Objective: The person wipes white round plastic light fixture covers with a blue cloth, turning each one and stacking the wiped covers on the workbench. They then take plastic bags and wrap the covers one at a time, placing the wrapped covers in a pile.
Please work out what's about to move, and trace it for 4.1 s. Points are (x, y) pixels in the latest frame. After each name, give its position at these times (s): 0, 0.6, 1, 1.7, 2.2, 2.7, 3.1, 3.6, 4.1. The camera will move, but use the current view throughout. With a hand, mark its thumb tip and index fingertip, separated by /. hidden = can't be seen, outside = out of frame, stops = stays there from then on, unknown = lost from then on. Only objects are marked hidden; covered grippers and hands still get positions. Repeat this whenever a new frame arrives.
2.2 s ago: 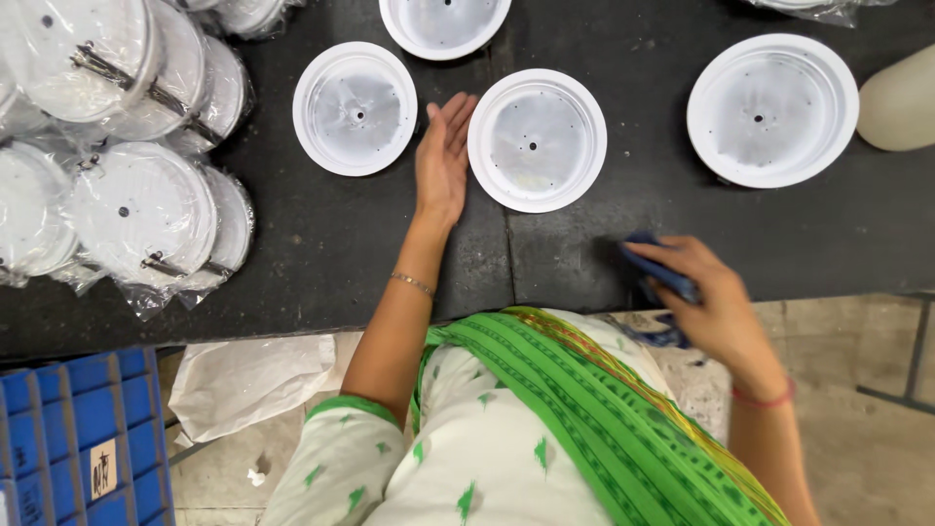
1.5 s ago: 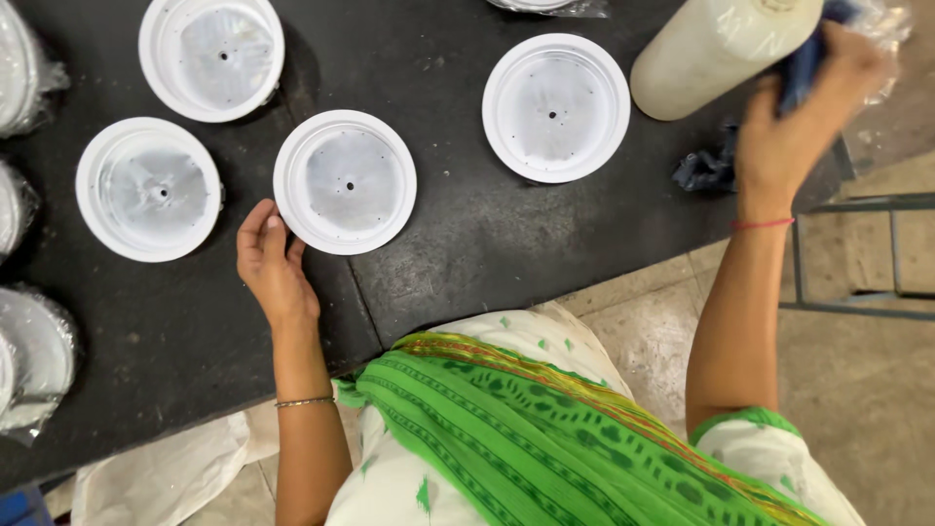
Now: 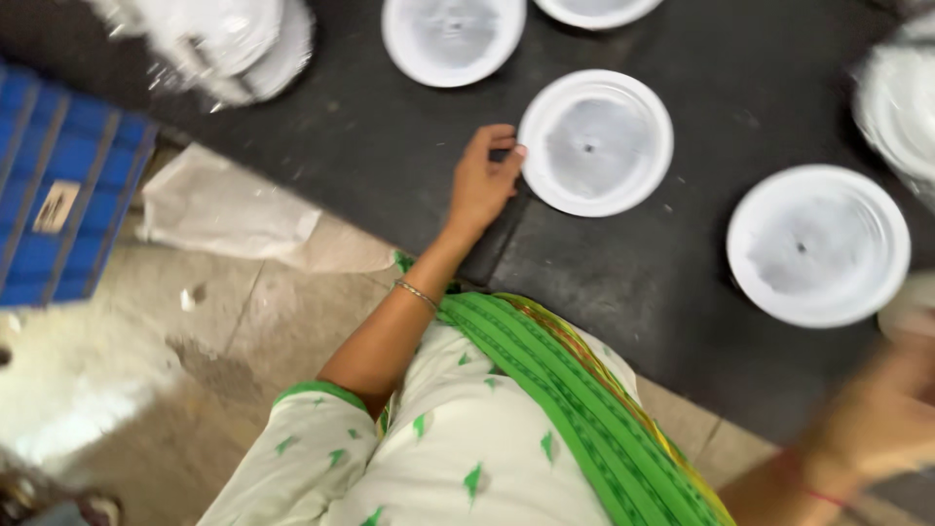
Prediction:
white round light cover: (596, 143) (611, 122) (668, 129) (673, 115) (650, 121) stops
white round light cover: (453, 26) (453, 26) (453, 26) (448, 14) (445, 46) (439, 37) (444, 75) (453, 87) (453, 87)
white round light cover: (598, 7) (598, 7) (598, 7) (598, 7) (598, 7) (598, 7) outside outside outside
left hand: (522, 148)/(510, 130) (410, 205)/(406, 186) (434, 128)/(429, 107) (444, 85)/(457, 70) (400, 75)/(414, 70) (416, 108)/(422, 90) (426, 150)/(449, 130) (427, 155)/(435, 110) (422, 174)/(416, 113)
right hand: (882, 339)/(920, 326) (610, 193)/(606, 174) (732, 185)/(729, 159) (654, 182)/(661, 163) (600, 175)/(618, 140) (580, 91)/(587, 60) outside (740, 12)/(729, 2) (557, 38)/(562, 5)

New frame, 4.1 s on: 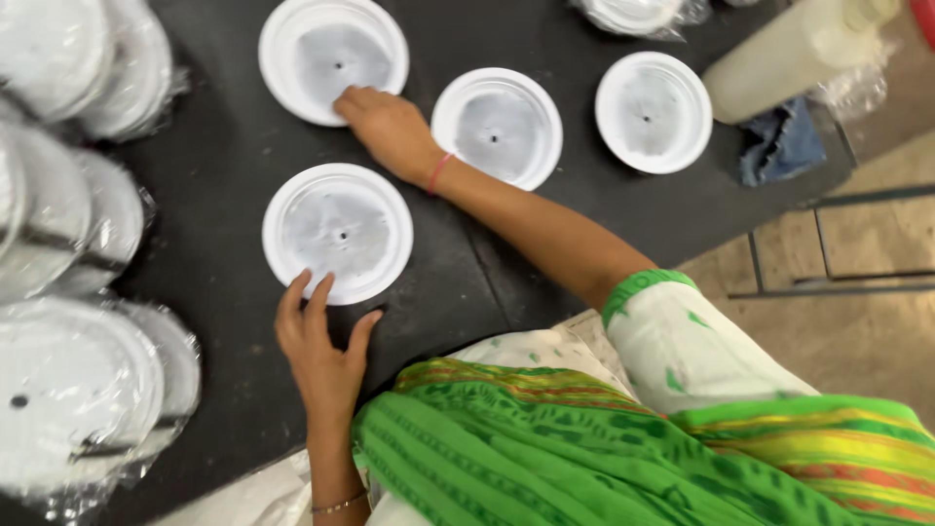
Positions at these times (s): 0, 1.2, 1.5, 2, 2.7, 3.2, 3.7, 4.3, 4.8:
white round light cover: (333, 58) (390, 82) stops
white round light cover: (653, 113) (621, 154) (635, 146) (648, 104) hidden hidden hidden hidden (648, 101)
clear plastic bag: hidden hidden hidden hidden hidden hidden (260, 466) outside (438, 483)
left hand: (378, 314)/(330, 279) (567, 192)/(545, 170) (584, 186)/(556, 161) (586, 223)/(571, 201) (365, 403)/(354, 397) (235, 472)/(237, 486) (215, 482)/(203, 498) outside (453, 476)/(419, 457)
right hand: (356, 128)/(338, 104) (687, 163)/(664, 152) (695, 150)/(680, 139) (641, 160)/(640, 137) (354, 404)/(300, 390) (381, 356)/(330, 329) (381, 371)/(331, 343) outside (466, 414)/(451, 421)

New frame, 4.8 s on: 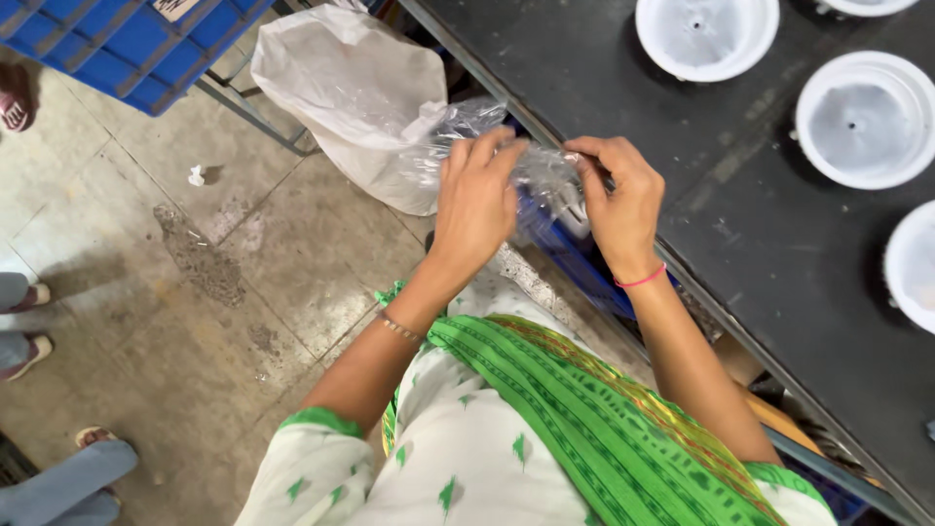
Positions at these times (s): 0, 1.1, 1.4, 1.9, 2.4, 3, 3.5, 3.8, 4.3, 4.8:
white round light cover: (706, 25) (706, 25) (706, 25) (708, 11) (742, 150) (717, 161) (682, 134) (644, 89) (670, 46) (664, 53)
clear plastic bag: (504, 168) (552, 90) (541, 62) (578, 38) (659, 31) (653, 57) (678, 114) (662, 84) (670, 73) (667, 71)
left hand: (503, 190)/(521, 143) (556, 210)/(572, 200) (507, 117)/(543, 102) (570, 73)/(633, 27) (630, 112)/(726, 28) (712, 197)/(774, 148) (729, 217)/(796, 178) (671, 185)/(749, 147) (625, 165)/(700, 48) (667, 124)/(693, 122)
right hand: (580, 160)/(575, 145) (521, 79)/(600, 12) (539, 178)/(557, 130) (682, 74)/(685, 48) (788, 205)/(780, 185) (772, 201)/(750, 185) (734, 181)/(721, 167) (684, 135)/(683, 123) (703, 140)/(738, 109) (714, 199)/(724, 184)

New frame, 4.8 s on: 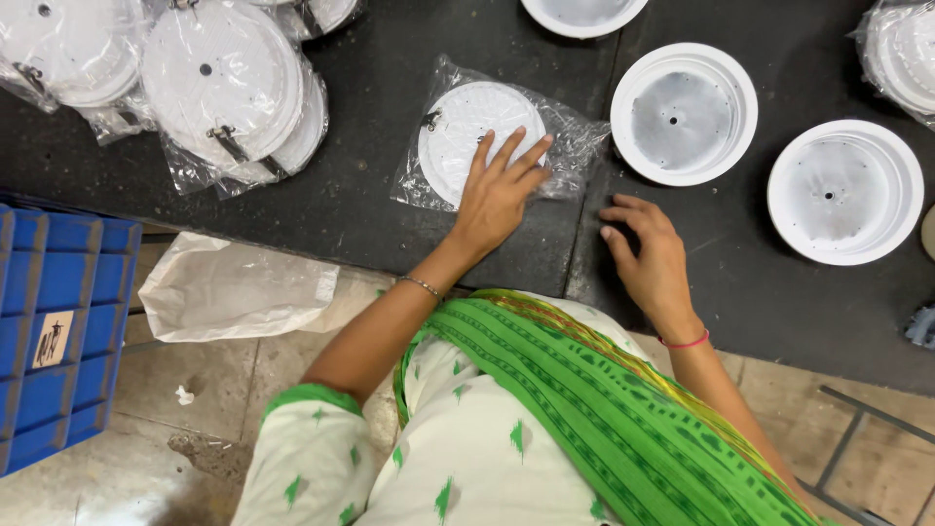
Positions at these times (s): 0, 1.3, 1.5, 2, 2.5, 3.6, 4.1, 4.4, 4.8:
white round light cover: (481, 143) (547, 254) (545, 261) (553, 279) (573, 274) (558, 277) (549, 273) (535, 264) (513, 225)
clear plastic bag: (497, 143) (546, 239) (546, 246) (552, 261) (581, 267) (559, 270) (543, 272) (527, 267) (508, 232)
left hand: (527, 185)/(547, 171) (544, 190)/(515, 109) (539, 197)/(519, 134) (535, 221)/(535, 210) (594, 350)/(578, 243) (529, 249)/(555, 237) (564, 235)/(556, 217) (562, 211)/(561, 199) (526, 168)/(513, 126)
right hand: (607, 232)/(606, 213) (576, 218)/(555, 190) (572, 234)/(559, 204) (567, 244)/(552, 219) (576, 232)/(559, 217) (562, 230)/(558, 219) (592, 239)/(580, 215) (585, 205)/(584, 189) (575, 166)/(574, 141)

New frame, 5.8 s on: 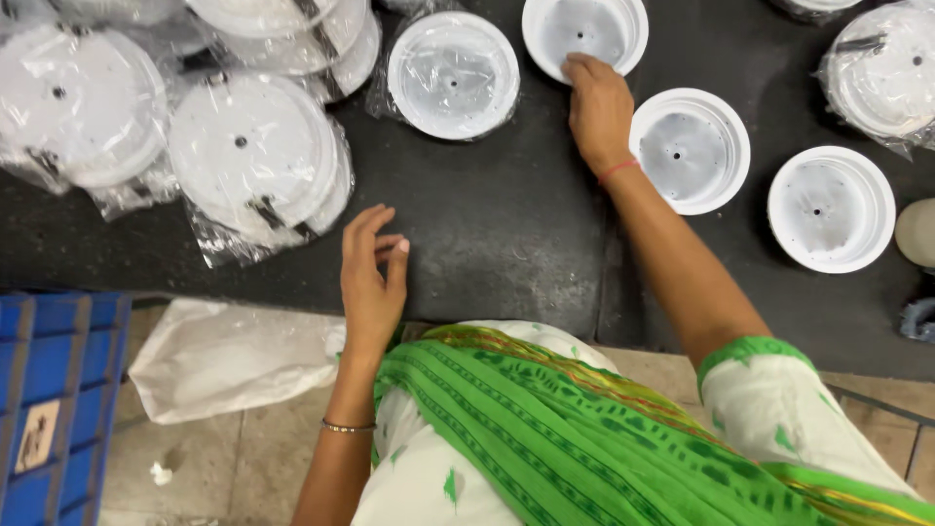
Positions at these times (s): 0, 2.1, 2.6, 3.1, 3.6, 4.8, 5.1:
white round light cover: (584, 31) hidden hidden (596, 223) stops
clear plastic bag: hidden hidden (237, 355) (378, 373) (568, 339) (491, 264) (469, 258)
left hand: (401, 244)/(391, 211) (292, 292)/(286, 299) (241, 373)/(213, 355) (338, 408)/(324, 354) (478, 337)/(449, 298) (408, 232)/(409, 230) (388, 222)/(379, 219)

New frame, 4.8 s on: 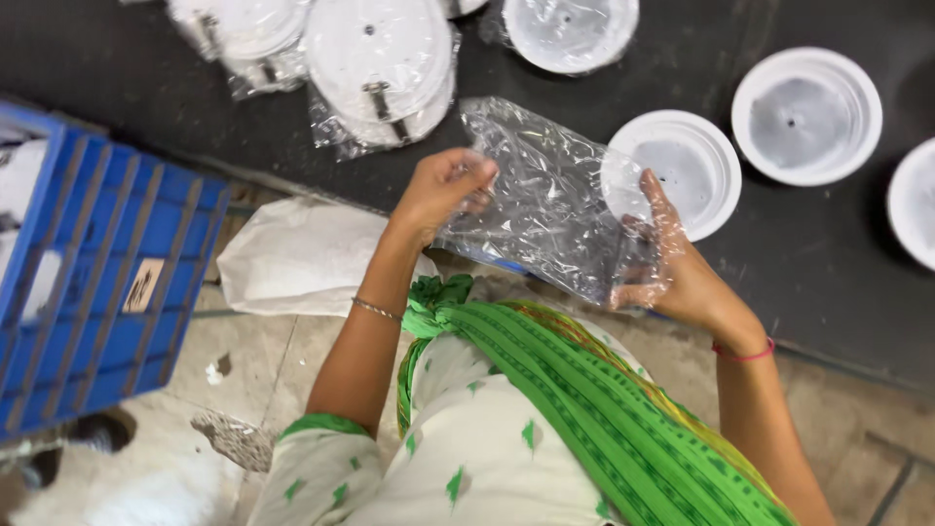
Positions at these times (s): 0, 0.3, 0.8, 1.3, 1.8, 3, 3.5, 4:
white round light cover: (671, 175) (671, 175) (675, 183) (763, 244) (677, 232) (609, 166) (615, 166) (651, 233)
clear plastic bag: (555, 202) (533, 200) (523, 172) (583, 146) (604, 163) (631, 174) (630, 169) (665, 194)
left hand: (482, 159)/(482, 163) (464, 150)/(457, 148) (460, 145)/(445, 136) (631, 188)/(603, 123) (637, 217)/(664, 165) (605, 274)/(639, 176) (645, 225)/(663, 218) (649, 137)/(668, 134)
right hand: (610, 305)/(649, 172) (606, 305)/(691, 184) (679, 249)/(672, 229) (832, 275)/(814, 261) (752, 243)/(733, 237) (656, 189)/(646, 182) (744, 244)/(737, 239) (722, 164)/(690, 170)

